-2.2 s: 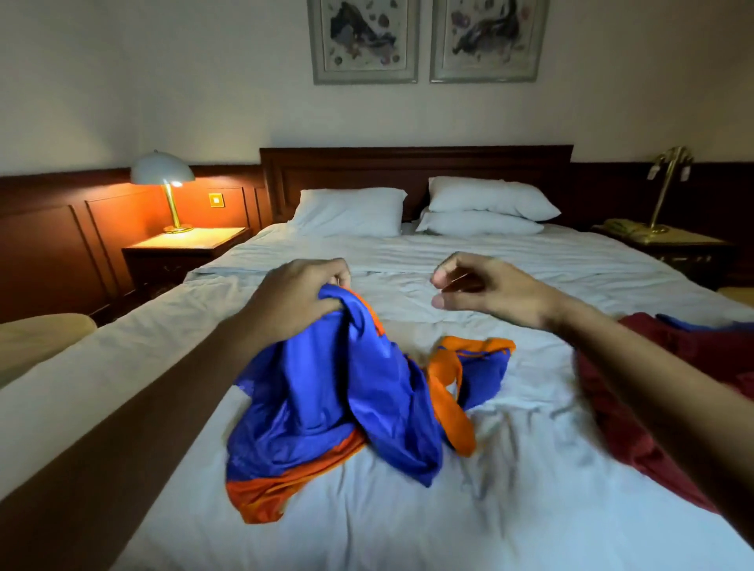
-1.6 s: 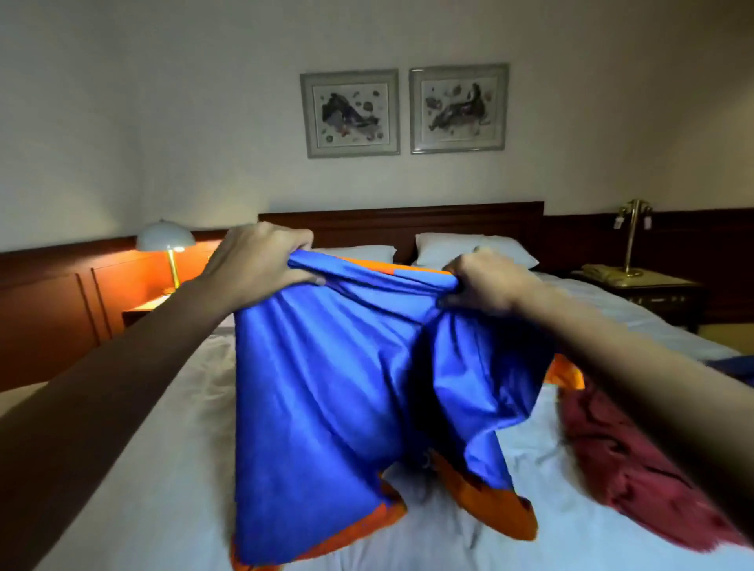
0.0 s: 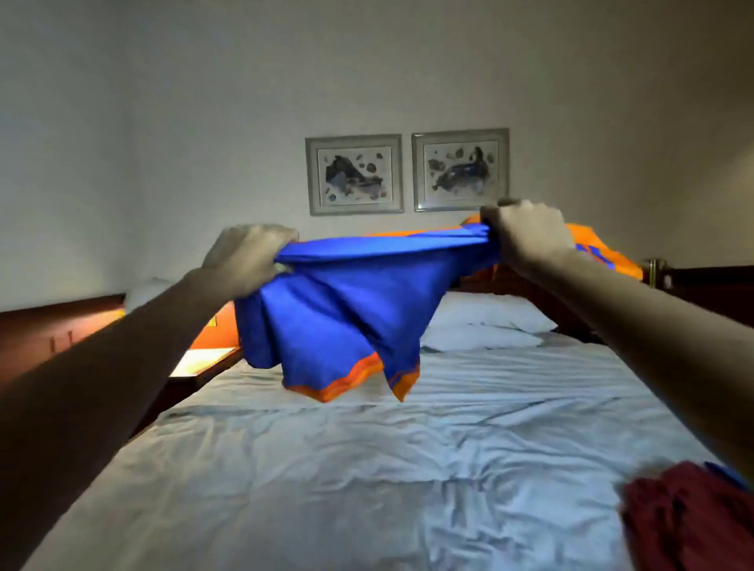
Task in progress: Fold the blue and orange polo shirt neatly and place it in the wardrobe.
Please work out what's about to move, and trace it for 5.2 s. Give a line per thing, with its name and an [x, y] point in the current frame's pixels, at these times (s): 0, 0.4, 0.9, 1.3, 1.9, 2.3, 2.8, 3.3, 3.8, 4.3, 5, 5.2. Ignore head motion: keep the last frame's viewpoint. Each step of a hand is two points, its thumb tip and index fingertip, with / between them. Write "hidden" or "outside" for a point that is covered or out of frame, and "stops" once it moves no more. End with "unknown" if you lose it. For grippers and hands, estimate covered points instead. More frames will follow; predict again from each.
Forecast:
blue and orange polo shirt: [359, 294] [374, 530] outside outside outside outside outside outside outside outside outside outside
left hand: [289, 264]/[289, 250] outside unknown
right hand: [491, 240]/[487, 221] outside outside outside outside outside outside outside outside outside outside outside

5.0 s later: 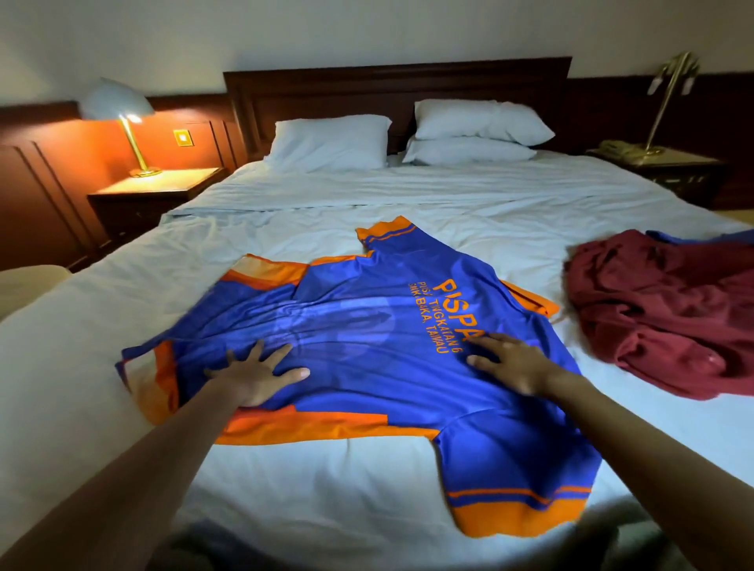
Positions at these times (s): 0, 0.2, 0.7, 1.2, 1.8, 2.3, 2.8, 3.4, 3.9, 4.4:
blue and orange polo shirt: [359, 339] [347, 342] [357, 349] [355, 348] [365, 352] [370, 348] [370, 349] [356, 334] [339, 316] [343, 316]
left hand: [308, 369]/[287, 343] [320, 347]/[296, 332] [398, 312]/[388, 291] [391, 298]/[379, 283] [364, 292]/[357, 275] [360, 284]/[352, 268] [343, 273]/[323, 276] [332, 267]/[316, 268] [275, 234]/[251, 247] [241, 249]/[228, 246]
right hand: [460, 357]/[465, 343] [499, 305]/[490, 301] [497, 298]/[483, 279] [521, 294]/[525, 286] [483, 271]/[492, 279] [516, 277]/[522, 268] [413, 269]/[414, 256] [388, 245]/[396, 241] [345, 258]/[351, 243] [323, 288]/[330, 271]

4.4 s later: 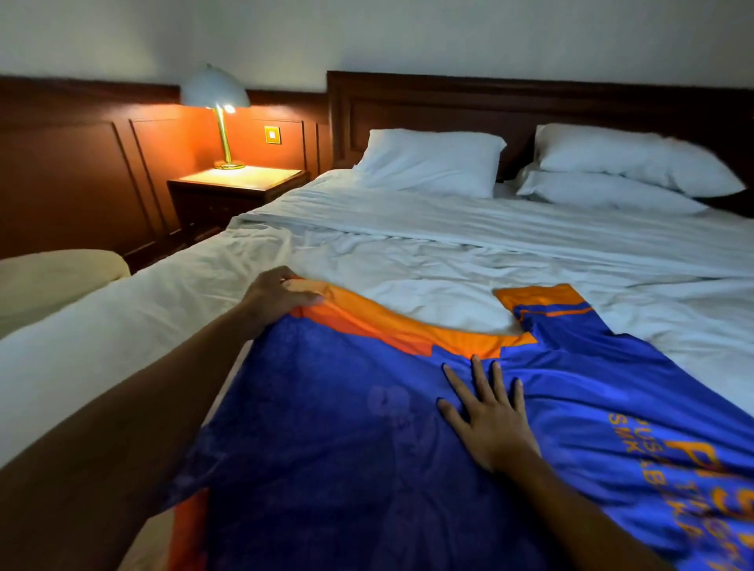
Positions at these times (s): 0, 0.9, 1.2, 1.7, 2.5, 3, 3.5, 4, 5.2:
blue and orange polo shirt: [471, 459] [460, 475] [459, 469] [481, 509] outside outside outside outside outside
left hand: [323, 303]/[305, 292] [283, 321]/[256, 300] [238, 332]/[232, 310] [283, 479]/[215, 509] outside outside outside/[307, 532] outside/[502, 520] outside
right hand: [448, 406]/[449, 360] [442, 403]/[448, 361] [442, 397]/[452, 362] [440, 477]/[450, 430] outside outside outside outside outside

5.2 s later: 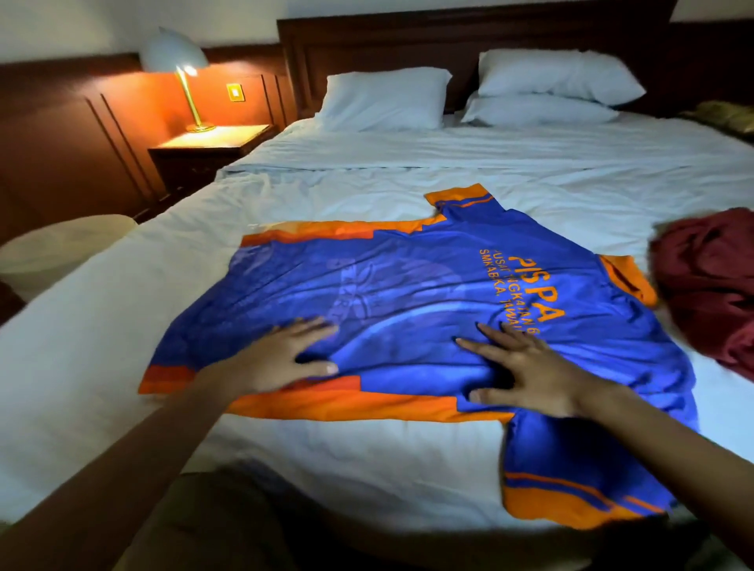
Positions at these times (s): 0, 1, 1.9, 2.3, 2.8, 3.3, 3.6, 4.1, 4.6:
blue and orange polo shirt: [412, 308] [426, 286] [410, 272] [401, 273] [403, 271] [400, 274] [401, 274] [403, 272] [408, 276]
left hand: [336, 370]/[339, 325] [229, 302]/[237, 300] [253, 280]/[232, 292] [237, 290]/[228, 290] [227, 278]/[223, 281] [185, 286]/[197, 283] [195, 301]/[191, 308] [216, 273]/[207, 266] [221, 314]/[204, 283]
right hand: [476, 397]/[457, 340] [601, 279]/[585, 273] [492, 253]/[496, 247] [404, 290]/[419, 290] [421, 282]/[435, 284] [439, 288]/[453, 286] [437, 290]/[445, 271] [444, 296]/[449, 271] [481, 302]/[470, 280]

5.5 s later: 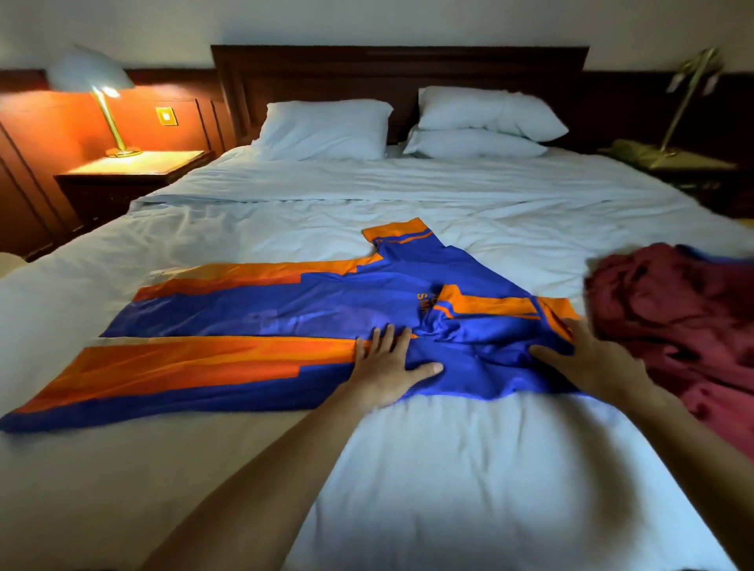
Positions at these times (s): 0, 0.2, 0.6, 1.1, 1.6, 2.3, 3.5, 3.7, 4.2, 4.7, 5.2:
blue and orange polo shirt: [342, 333] [347, 333] [359, 329] [365, 329] [360, 327] [364, 324] [354, 329] [354, 330] stops
left hand: [442, 364]/[408, 329] [469, 320]/[430, 300] [460, 282]/[458, 278] [438, 315]/[407, 291] [443, 300]/[420, 294] [436, 310]/[455, 266] [448, 378]/[457, 325] [442, 376]/[448, 328] [433, 341]/[414, 329] [427, 342]/[425, 316] [434, 347]/[422, 331]
right hand: [530, 351]/[564, 319] [521, 370]/[526, 315] [553, 356]/[541, 321] [525, 339]/[530, 322] [524, 313]/[529, 300] [545, 319]/[513, 289] [520, 363]/[502, 346] [543, 365]/[536, 373] [537, 332]/[562, 351] [520, 322]/[522, 315] [547, 360]/[575, 362]

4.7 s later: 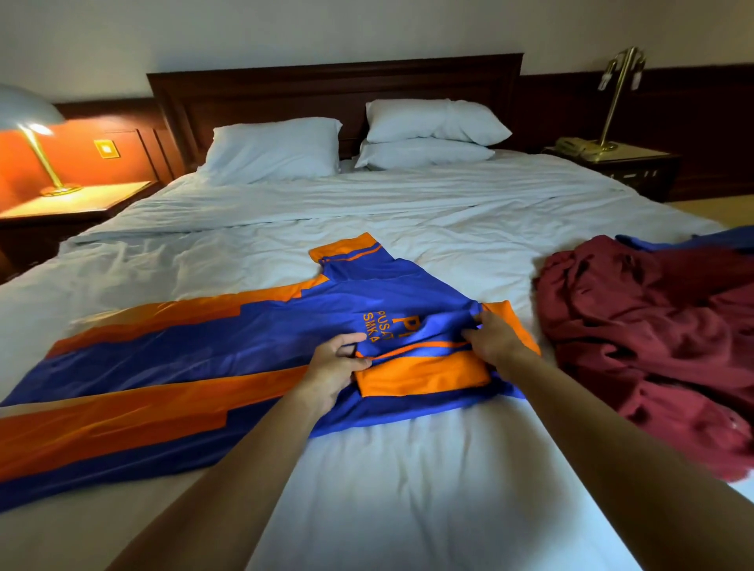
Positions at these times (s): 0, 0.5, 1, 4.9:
blue and orange polo shirt: [283, 363] [279, 365] [276, 367] [247, 420]
left hand: [370, 366]/[367, 339] [373, 373]/[362, 356] [327, 432]/[321, 425] [149, 441]/[153, 418]
right hand: [463, 335]/[467, 326] [491, 373]/[521, 371] [507, 366]/[523, 377] [364, 388]/[354, 368]

